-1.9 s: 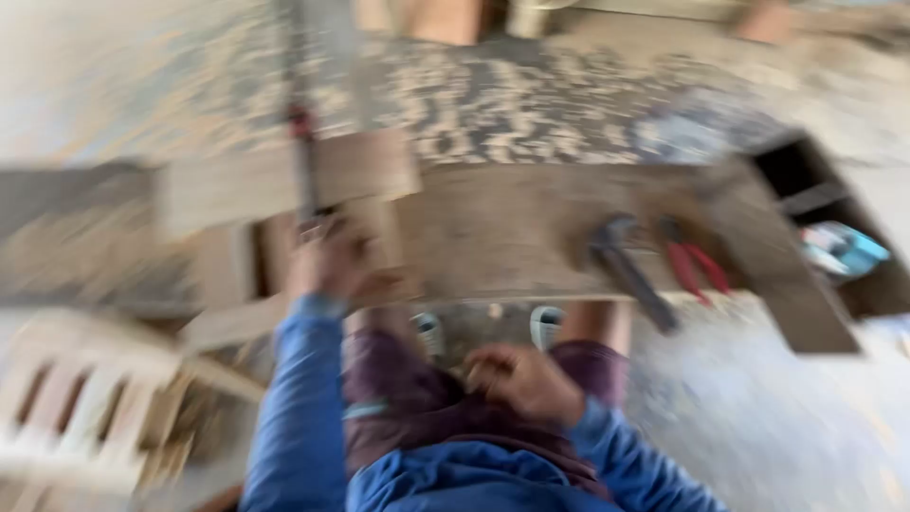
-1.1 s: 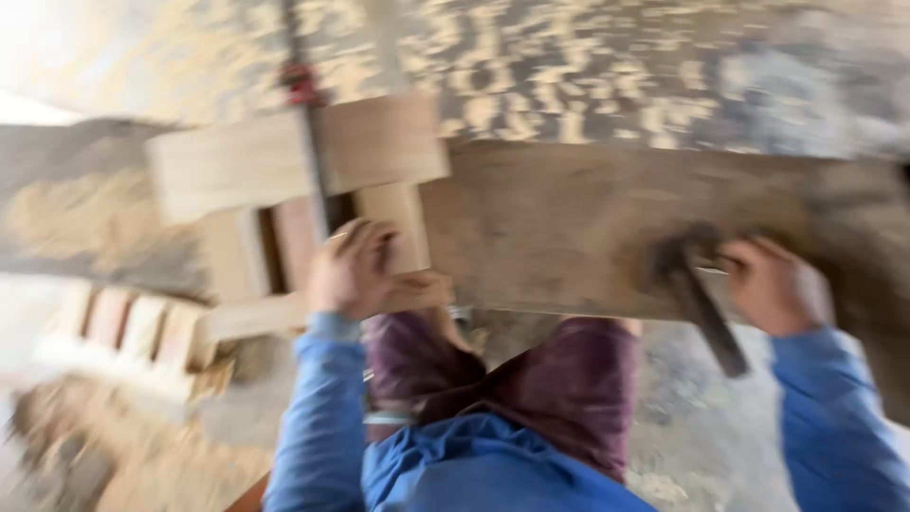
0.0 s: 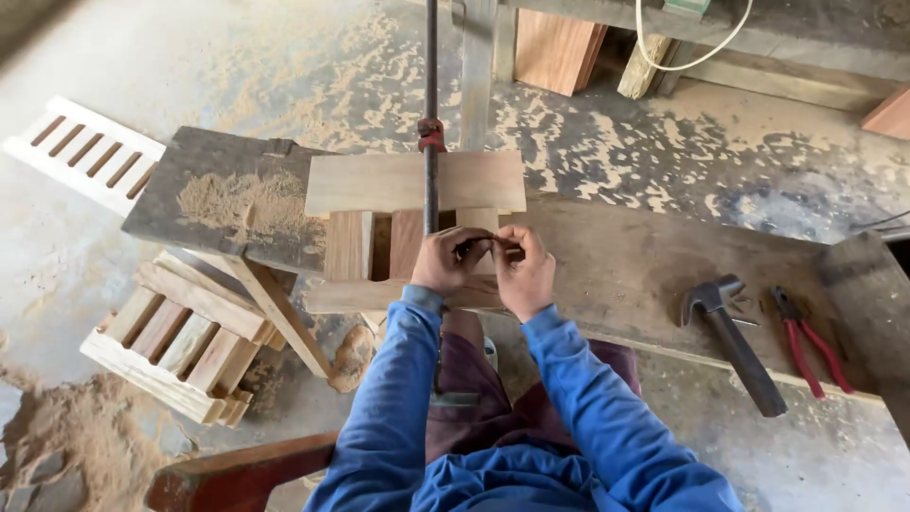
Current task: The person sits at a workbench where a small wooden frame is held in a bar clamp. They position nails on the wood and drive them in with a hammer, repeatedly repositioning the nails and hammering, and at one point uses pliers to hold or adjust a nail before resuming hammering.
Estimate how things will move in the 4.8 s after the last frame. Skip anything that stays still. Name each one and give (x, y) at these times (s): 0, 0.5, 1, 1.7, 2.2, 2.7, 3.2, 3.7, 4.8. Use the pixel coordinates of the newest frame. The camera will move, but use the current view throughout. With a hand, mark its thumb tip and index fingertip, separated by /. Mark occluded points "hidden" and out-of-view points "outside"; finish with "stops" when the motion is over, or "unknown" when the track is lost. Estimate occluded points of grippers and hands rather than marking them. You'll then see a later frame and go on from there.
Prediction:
claw hammer: (727, 336) (727, 336) (731, 330) (565, 303) (524, 289) (531, 286) (542, 280) (541, 287) (540, 289)
small metal nail: (491, 239) hidden hidden (486, 275) (482, 272) (480, 269) (488, 266) (491, 270) hidden
left hand: (487, 244)/(487, 235) (483, 267)/(483, 257) (479, 272)/(478, 270) (484, 274)/(482, 273) (482, 272)/(482, 272) (479, 267)/(481, 271) (484, 270)/(483, 269) stops
right hand: (494, 241)/(500, 232) (596, 272)/(609, 262) (724, 358)/(752, 352) (559, 332)/(564, 336) (526, 317)/(540, 301) (529, 311)/(547, 298) (540, 305)/(553, 304) (538, 313)/(550, 312) (538, 318)/(554, 324)

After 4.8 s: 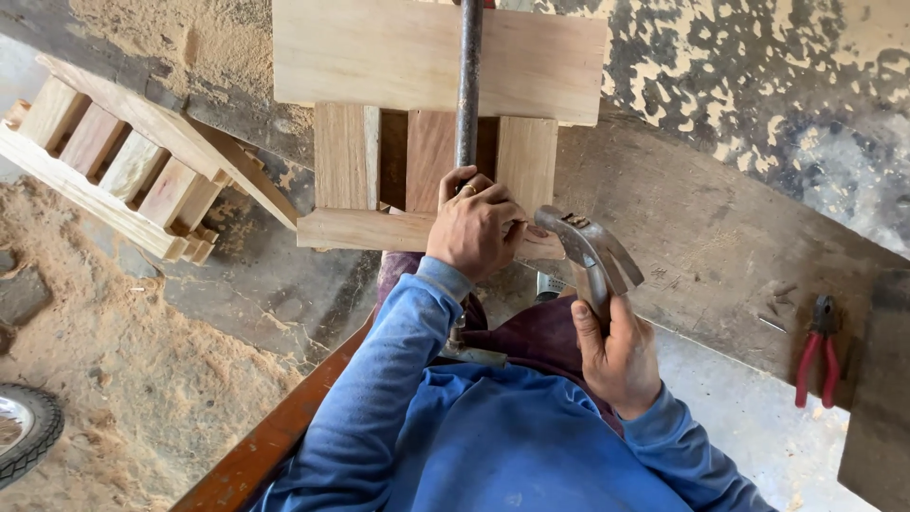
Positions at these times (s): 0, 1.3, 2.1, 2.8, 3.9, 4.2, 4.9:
claw hammer: (594, 276) (636, 284) (623, 273) (569, 267) (635, 277) (621, 287) (651, 308)
left hand: (521, 225)/(518, 226) (497, 214)/(510, 178) (493, 200)/(508, 187) (497, 204)/(510, 188) (498, 204)/(513, 186) (484, 208)/(497, 188) (505, 215)/(522, 180)
right hand: (578, 303)/(592, 310) (603, 308)/(608, 287) (583, 306)/(590, 287) (559, 301)/(576, 304) (619, 304)/(642, 302) (678, 306)/(696, 298) (776, 307)/(786, 307)

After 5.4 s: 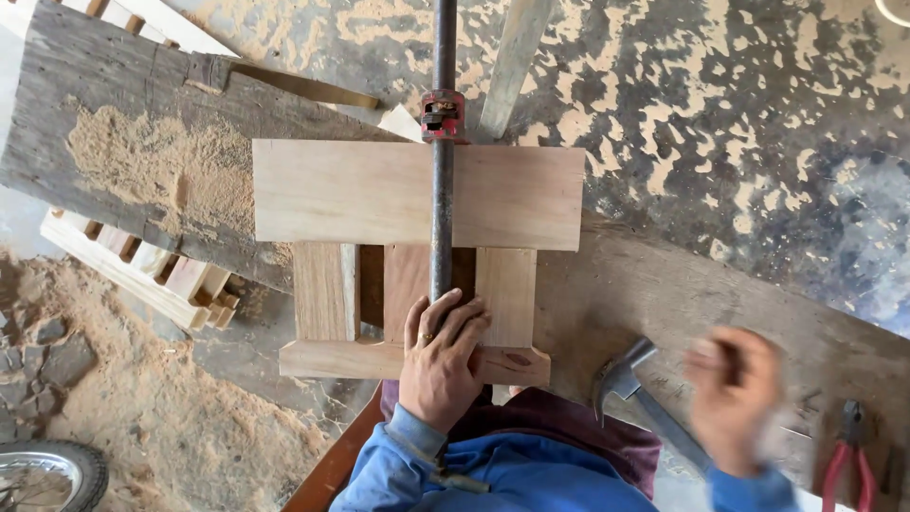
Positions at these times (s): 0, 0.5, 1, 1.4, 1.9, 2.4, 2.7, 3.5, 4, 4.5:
claw hammer: (651, 410) (651, 410) (651, 410) (651, 410) (637, 414) (584, 305) (558, 299) (579, 292) (557, 290) (556, 294)
small metal nail: hidden (498, 311) (511, 275) (506, 262) (504, 263) (502, 263) (497, 262) (495, 261) hidden hidden
left hand: (474, 350)/(486, 316) (490, 321)/(491, 298) (494, 274)/(500, 267) (499, 263)/(500, 257) (489, 261)/(496, 254) (481, 256)/(493, 253) (478, 257)/(491, 252) (481, 253)/(492, 254) (480, 254)/(493, 254) (459, 254)/(476, 229)
right hand: (710, 348)/(722, 334) (511, 315)/(512, 309) (522, 317)/(532, 304) (526, 321)/(531, 307) (628, 442)/(661, 418) (560, 352)/(576, 348) (538, 343)/(560, 338) (542, 342)/(569, 322) (541, 332)/(566, 323) (541, 335)/(559, 323)

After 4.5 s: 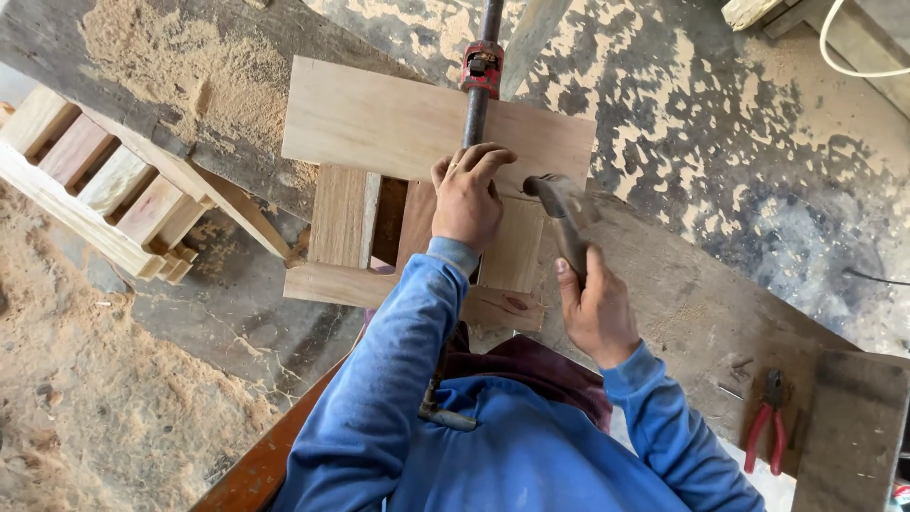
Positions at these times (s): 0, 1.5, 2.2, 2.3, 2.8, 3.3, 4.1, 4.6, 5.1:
claw hammer: (570, 235) (596, 220) (635, 217) (631, 208) (568, 170) (527, 179) (611, 154) (580, 164) (596, 142)
left hand: (488, 181)/(511, 156) (484, 185)/(503, 157) (502, 186)/(516, 159) (507, 187)/(519, 163) (471, 174)/(485, 143) (472, 171)/(480, 141) (475, 179)/(478, 138) stops
right hand: (563, 261)/(578, 254) (567, 258)/(582, 266) (618, 254)/(607, 240) (620, 246)/(611, 237) (555, 205)/(591, 144) (532, 219)/(555, 145) (610, 176)/(633, 160) (596, 187)/(586, 133) (604, 180)/(595, 132)

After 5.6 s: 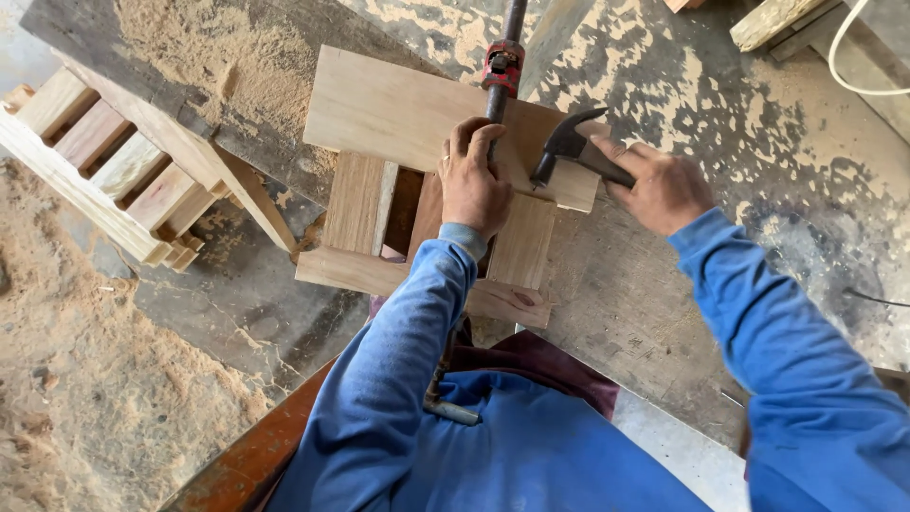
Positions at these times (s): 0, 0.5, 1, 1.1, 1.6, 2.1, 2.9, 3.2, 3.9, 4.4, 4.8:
claw hammer: (594, 158) (610, 145) (589, 194) (623, 186) (646, 178) (654, 169) (644, 206) (604, 212) (656, 341) (672, 354) (672, 354)
left hand: (491, 168)/(498, 130) (489, 166)/(497, 129) (489, 165)/(497, 128) (489, 165)/(497, 128) (491, 165)/(498, 126) (492, 165)/(498, 128) (491, 167)/(499, 129) (491, 166)/(497, 127) (502, 167)/(518, 139) (501, 234)/(504, 231) (535, 246)/(538, 240)
right hand: (615, 171)/(612, 120) (606, 182)/(625, 134) (582, 220)/(595, 198) (602, 214)/(615, 181) (617, 208)/(636, 184) (630, 192)/(642, 183) (610, 224)/(633, 209) (584, 234)/(602, 222) (631, 346)/(663, 328) (792, 410)/(799, 406) (744, 370)/(744, 366)

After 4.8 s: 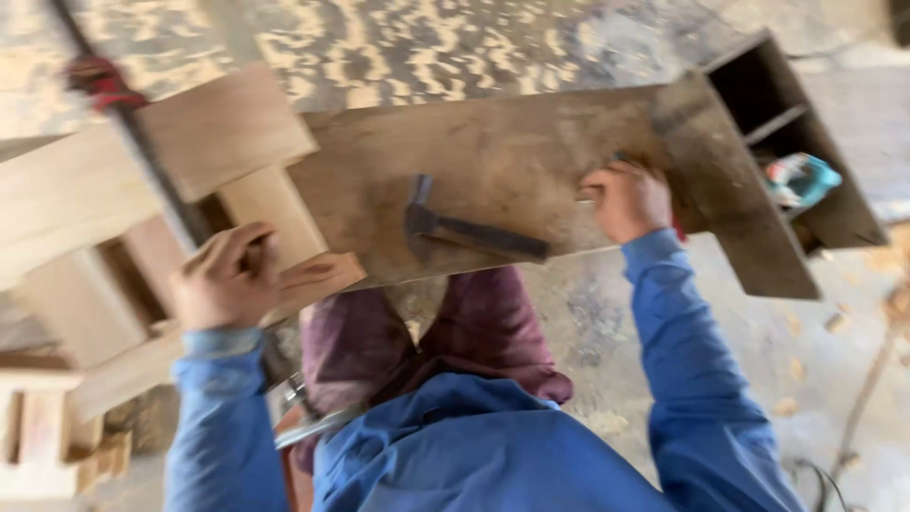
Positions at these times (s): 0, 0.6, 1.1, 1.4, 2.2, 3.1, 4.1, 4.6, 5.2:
claw hammer: (466, 233) (466, 233) (466, 233) (455, 224) (468, 219) (349, 287) (364, 283) (355, 276) (341, 282)
small metal nail: (583, 198) (292, 220) (253, 216) (278, 234) (304, 245) (295, 251) hidden hidden hidden
left hand: (267, 232)/(263, 225) (268, 216)/(258, 208) (257, 217)/(244, 200) (281, 231)/(268, 227) (301, 250)/(294, 236) (298, 254)/(296, 248) (277, 250)/(279, 244) (291, 252)/(286, 255) (263, 253)/(260, 232)
right hand: (592, 186)/(590, 183) (293, 209)/(299, 203) (294, 223)/(281, 197) (448, 240)/(468, 197) (483, 246)/(490, 251) (366, 319)/(384, 298) (377, 318)/(395, 298) (370, 315)/(385, 302) (361, 315)/(381, 299)

